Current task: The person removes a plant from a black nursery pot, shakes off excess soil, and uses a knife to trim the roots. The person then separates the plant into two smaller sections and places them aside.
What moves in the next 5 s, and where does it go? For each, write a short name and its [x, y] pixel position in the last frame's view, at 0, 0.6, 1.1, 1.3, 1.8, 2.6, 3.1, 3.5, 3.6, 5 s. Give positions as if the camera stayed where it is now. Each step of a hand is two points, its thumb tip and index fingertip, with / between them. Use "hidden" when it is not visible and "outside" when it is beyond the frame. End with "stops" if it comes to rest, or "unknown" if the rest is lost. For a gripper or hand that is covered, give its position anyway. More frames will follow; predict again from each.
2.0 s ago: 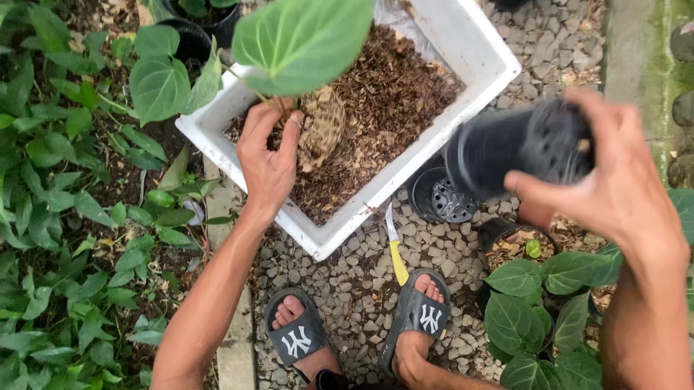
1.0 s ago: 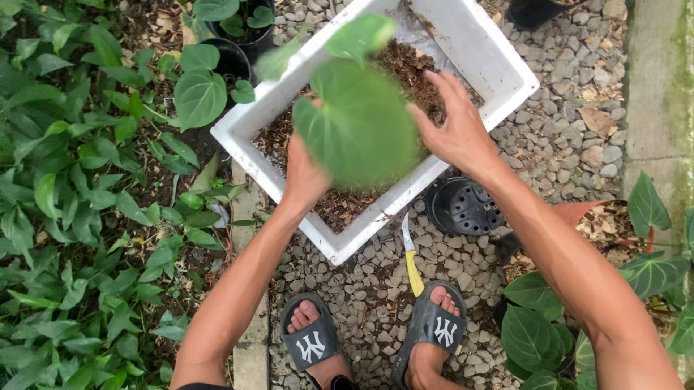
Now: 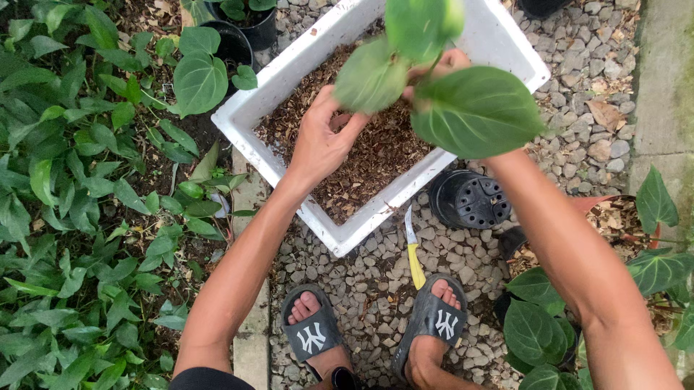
leafy plant with heart-shaped leaves and roots: [434, 81] [462, 58] [451, 69] [455, 70] [434, 70] [459, 73] [482, 73] [491, 74] [487, 75] [472, 85]
left hand: [371, 111]/[373, 91] [371, 123]/[370, 104] [420, 129]/[413, 92] [405, 125]/[412, 87] [411, 111]/[402, 99] [426, 113]/[437, 62] [425, 123]/[427, 109] [415, 120]/[419, 100] [441, 120]/[440, 94] [433, 127]/[437, 117]
right hand: [369, 75]/[380, 32] [409, 66]/[420, 60] [417, 105]/[418, 90] [420, 111]/[424, 96] [431, 105]/[428, 87] [438, 107]/[443, 105] [452, 109]/[452, 106] [466, 105]/[463, 100] [467, 109]/[463, 98] [449, 105]/[452, 98]

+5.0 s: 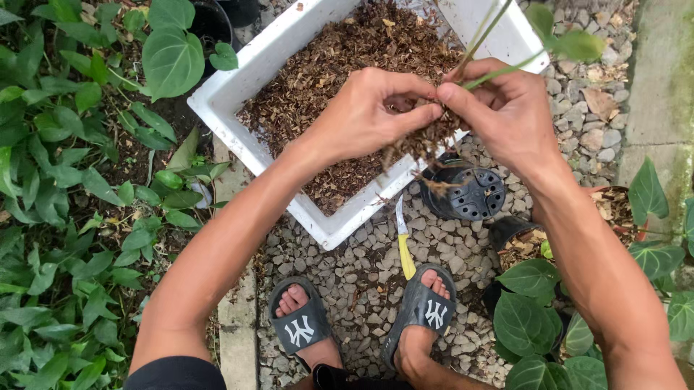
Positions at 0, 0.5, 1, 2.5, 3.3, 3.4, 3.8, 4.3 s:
leafy plant with heart-shaped leaves and roots: [468, 70] [480, 74] [495, 68] [498, 70] [506, 77] [510, 96] stops
left hand: [427, 115]/[431, 104] [430, 123]/[417, 124] [418, 116]/[409, 106] [414, 111]/[418, 84] [379, 88]/[395, 61] [402, 87]/[410, 54] [412, 127]/[416, 118] [439, 129]/[443, 119]
right hand: [443, 91]/[446, 84] [440, 105]/[447, 104] [455, 83]/[458, 83] [451, 88]/[451, 64] [469, 81]/[483, 68] [463, 88]/[470, 79] [466, 112]/[459, 97] [477, 115]/[470, 103]

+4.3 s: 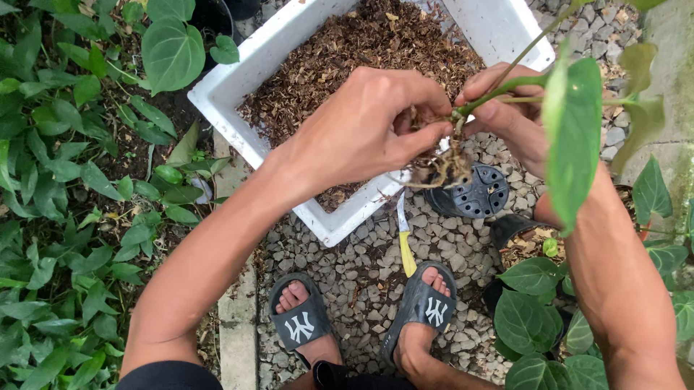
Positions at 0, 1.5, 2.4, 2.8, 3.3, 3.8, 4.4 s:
leafy plant with heart-shaped leaves and roots: [515, 95] [548, 85] [531, 80] [539, 100] [540, 106] [540, 112] [587, 169]
left hand: [442, 125]/[446, 115] [455, 146]/[442, 118] [427, 126]/[442, 101] [443, 148]/[457, 122] [438, 160]/[459, 136] [436, 167]/[438, 148] [465, 223]/[479, 201]
right hand: [480, 111]/[473, 98] [540, 73]/[529, 64] [519, 80]/[502, 65] [526, 101]/[505, 71] [527, 101]/[502, 75] [527, 101]/[503, 90] [590, 159]/[592, 162]

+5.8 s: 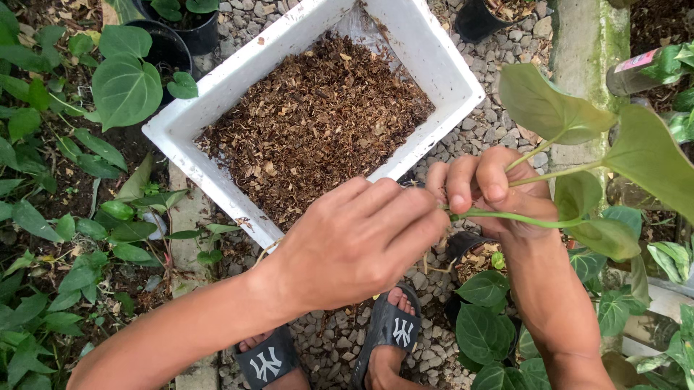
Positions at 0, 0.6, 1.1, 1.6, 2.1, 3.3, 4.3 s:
leafy plant with heart-shaped leaves and roots: [520, 200] [520, 198] [518, 199] [519, 200] [515, 202] [541, 231] [537, 228]
left hand: [422, 236]/[436, 210] [423, 236]/[435, 215] [412, 242]/[418, 219] [417, 250]/[439, 222] [411, 240]/[412, 217] [420, 304]/[448, 253] [426, 289]/[431, 256]
right hand: [503, 201]/[500, 206] [496, 196]/[491, 201] [495, 196]/[493, 198] [498, 197]/[496, 199] [492, 198]/[490, 205] [535, 227]/[537, 242] [527, 223]/[531, 235]

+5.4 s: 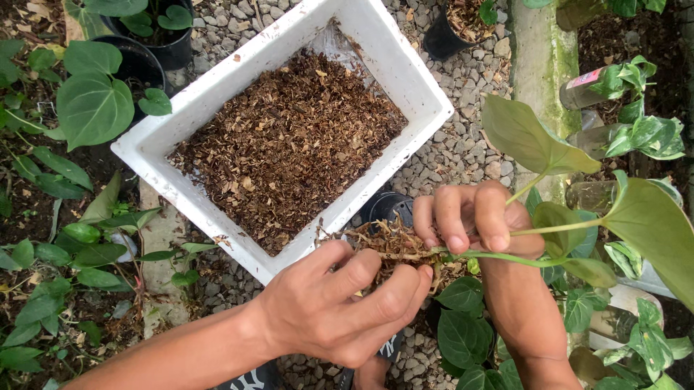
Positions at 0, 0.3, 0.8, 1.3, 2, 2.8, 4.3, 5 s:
leafy plant with heart-shaped leaves and roots: [512, 241] [485, 210] [447, 180] [419, 161] [415, 168] [314, 147] [408, 190] [402, 214]
yellow-handled curved knife: hidden hidden [362, 292] [362, 292] [362, 292] [352, 277] [451, 224] [476, 235]
left hand: [400, 295]/[413, 271] [402, 256]/[399, 229] [398, 246]/[385, 212] [373, 232]/[375, 213] [372, 232]/[369, 217] [291, 193]/[311, 179] [363, 270]/[367, 247] [367, 288]/[356, 255]
right hand: [499, 231]/[504, 250] [459, 199]/[455, 204] [421, 173]/[413, 150] [414, 171]/[396, 145] [412, 168]/[394, 134] [339, 282]/[362, 289] [392, 230]/[423, 247] [403, 255]/[440, 265]

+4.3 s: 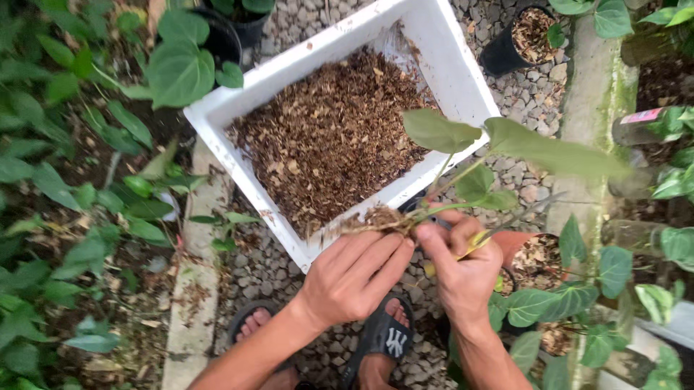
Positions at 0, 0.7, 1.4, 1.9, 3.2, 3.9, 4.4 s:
leafy plant with heart-shaped leaves and roots: [450, 195] [440, 218] [429, 214] [410, 214] [373, 204] [381, 213] [374, 206]
yellow-handled curved knife: [486, 235] [510, 250] [509, 256] [501, 267] [470, 257] [444, 255] [445, 239]
left hand: [394, 264]/[404, 243] [399, 281]/[392, 248] [394, 293]/[382, 255] [392, 284]/[390, 249] [390, 266]/[385, 239] [390, 270]/[392, 242] [380, 267]/[368, 250]
right hand: [425, 232]/[453, 253] [432, 257]/[468, 273] [435, 271]/[467, 274] [426, 272]/[459, 283] [403, 279]/[442, 277] [406, 275]/[424, 257] [394, 273]/[422, 255]

